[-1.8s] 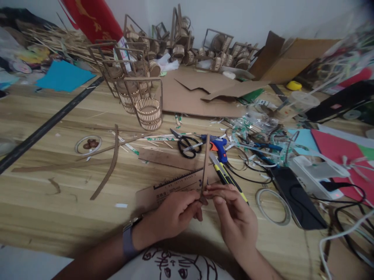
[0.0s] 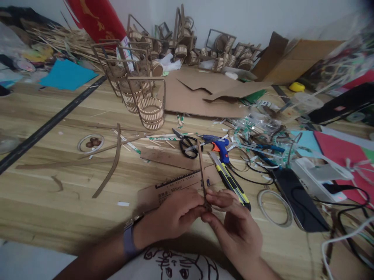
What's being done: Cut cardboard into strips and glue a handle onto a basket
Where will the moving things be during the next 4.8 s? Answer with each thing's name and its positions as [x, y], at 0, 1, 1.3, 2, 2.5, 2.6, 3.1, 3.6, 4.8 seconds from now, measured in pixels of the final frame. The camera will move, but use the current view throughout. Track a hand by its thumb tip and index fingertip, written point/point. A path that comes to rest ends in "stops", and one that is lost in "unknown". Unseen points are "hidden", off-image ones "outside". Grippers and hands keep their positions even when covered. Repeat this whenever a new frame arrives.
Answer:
thin brown cardboard strip: [203, 179] [197, 176] [198, 177] [208, 171] [205, 174] [202, 176] [207, 179] [208, 176] [205, 176]
left hand: [205, 206]/[202, 218] [206, 208]/[207, 213] [209, 210]/[211, 216] [205, 203]/[201, 211] [203, 202]/[197, 213] [206, 202]/[197, 211] [203, 200]/[198, 220] [205, 206]/[201, 220] [206, 203]/[200, 214]
right hand: [204, 212]/[212, 202] [212, 205]/[215, 193] [213, 204]/[218, 195] [209, 200]/[204, 203] [211, 201]/[215, 198] [209, 201]/[208, 202] [209, 203]/[216, 189] [215, 206]/[231, 194] [210, 210]/[213, 218]

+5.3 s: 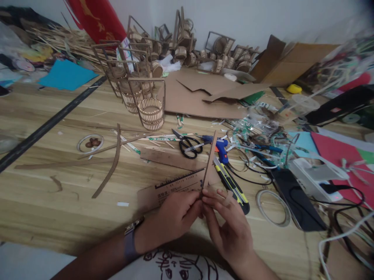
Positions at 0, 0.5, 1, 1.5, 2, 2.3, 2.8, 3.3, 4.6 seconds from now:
thin brown cardboard strip: [207, 173] [205, 179] [207, 177] [207, 181] [207, 181] [205, 179] [201, 184] [200, 185] [214, 183]
left hand: [203, 201]/[204, 211] [200, 204]/[203, 217] [203, 200]/[201, 211] [201, 204]/[200, 217] [205, 201]/[200, 211] [200, 197]/[199, 209] [201, 203]/[201, 214] [204, 205]/[210, 206] [205, 203]/[203, 218]
right hand: [209, 205]/[200, 203] [216, 203]/[224, 204] [210, 207]/[206, 212] [211, 206]/[212, 214] [210, 204]/[212, 212] [205, 201]/[203, 194] [207, 205]/[225, 188] [210, 202]/[224, 184] [211, 206]/[213, 212]

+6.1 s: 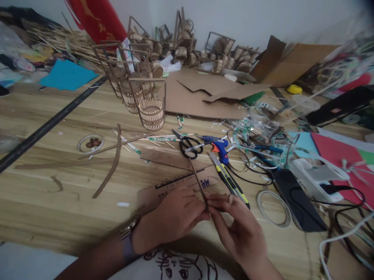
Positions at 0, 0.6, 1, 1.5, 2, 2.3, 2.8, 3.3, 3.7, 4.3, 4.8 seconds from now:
thin brown cardboard strip: [202, 191] [205, 191] [214, 188] [214, 190] [210, 179] [207, 183] [203, 189] [201, 192] [203, 193] [210, 194] [209, 195]
left hand: [212, 216]/[205, 218] [213, 218]/[200, 228] [212, 213]/[204, 223] [208, 210]/[203, 224] [205, 200]/[199, 217] [201, 199]/[197, 215] [202, 204]/[197, 219] [207, 208]/[215, 216] [209, 212]/[207, 220] [216, 215]/[206, 219] [207, 211]/[202, 227]
right hand: [213, 208]/[210, 205] [219, 206]/[228, 208] [214, 211]/[212, 221] [223, 204]/[237, 204] [210, 205]/[213, 194] [210, 204]/[225, 190] [210, 206]/[239, 185] [209, 205]/[227, 175] [215, 206]/[232, 192] [216, 209]/[231, 211] [216, 209]/[228, 211]

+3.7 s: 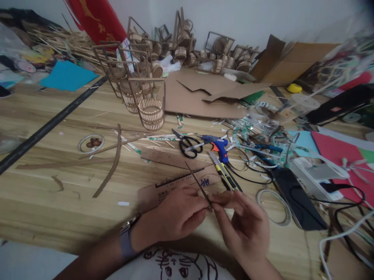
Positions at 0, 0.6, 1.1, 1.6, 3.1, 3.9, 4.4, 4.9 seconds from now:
thin brown cardboard strip: [202, 191] [210, 192] [208, 193] [210, 193] [206, 194] [209, 192] [204, 194] [205, 189]
left hand: [208, 210]/[207, 218] [215, 213]/[206, 217] [207, 209]/[202, 225] [207, 208]/[202, 223] [212, 209]/[202, 217] [209, 207]/[202, 215] [213, 207]/[205, 214] [207, 201]/[203, 209]
right hand: [215, 204]/[231, 190] [216, 207]/[230, 208] [216, 207]/[227, 209] [225, 198]/[232, 189] [222, 205]/[232, 206] [217, 207]/[227, 209] [222, 204]/[232, 205] [211, 206]/[212, 201]

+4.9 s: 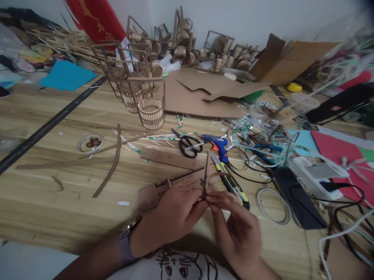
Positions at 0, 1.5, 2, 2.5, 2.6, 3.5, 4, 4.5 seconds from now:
thin brown cardboard strip: [205, 188] [207, 192] [204, 191] [206, 193] [206, 192] [204, 195] stops
left hand: [207, 200]/[203, 208] [205, 205]/[204, 212] [210, 204]/[201, 209] [207, 204]/[202, 213] [207, 204]/[202, 213] [205, 203]/[205, 211] [208, 208]/[213, 206] [209, 210]/[214, 208]
right hand: [211, 205]/[211, 201] [217, 205]/[227, 208] [215, 208]/[222, 213] [212, 207]/[216, 213] [213, 207]/[219, 213] [207, 207]/[220, 199] [208, 205]/[221, 192] [212, 201]/[219, 193]

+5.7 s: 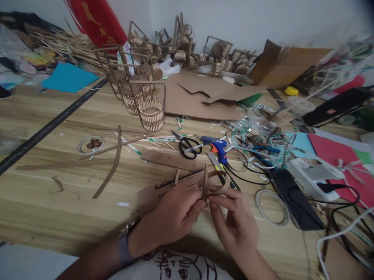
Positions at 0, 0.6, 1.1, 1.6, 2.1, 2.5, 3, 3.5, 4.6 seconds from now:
left hand: [204, 200]/[196, 216] [210, 208]/[198, 210] [208, 204]/[198, 215] [207, 204]/[202, 215] [203, 207]/[201, 218] [203, 201]/[196, 217] [201, 196]/[195, 213] [204, 200]/[197, 215] [200, 202]/[200, 212]
right hand: [213, 200]/[208, 199] [210, 200]/[206, 201] [213, 200]/[210, 205] [210, 206]/[215, 215] [208, 200]/[218, 203] [211, 198]/[217, 198] [209, 200]/[208, 204] [211, 199]/[218, 200] [211, 202]/[227, 187]

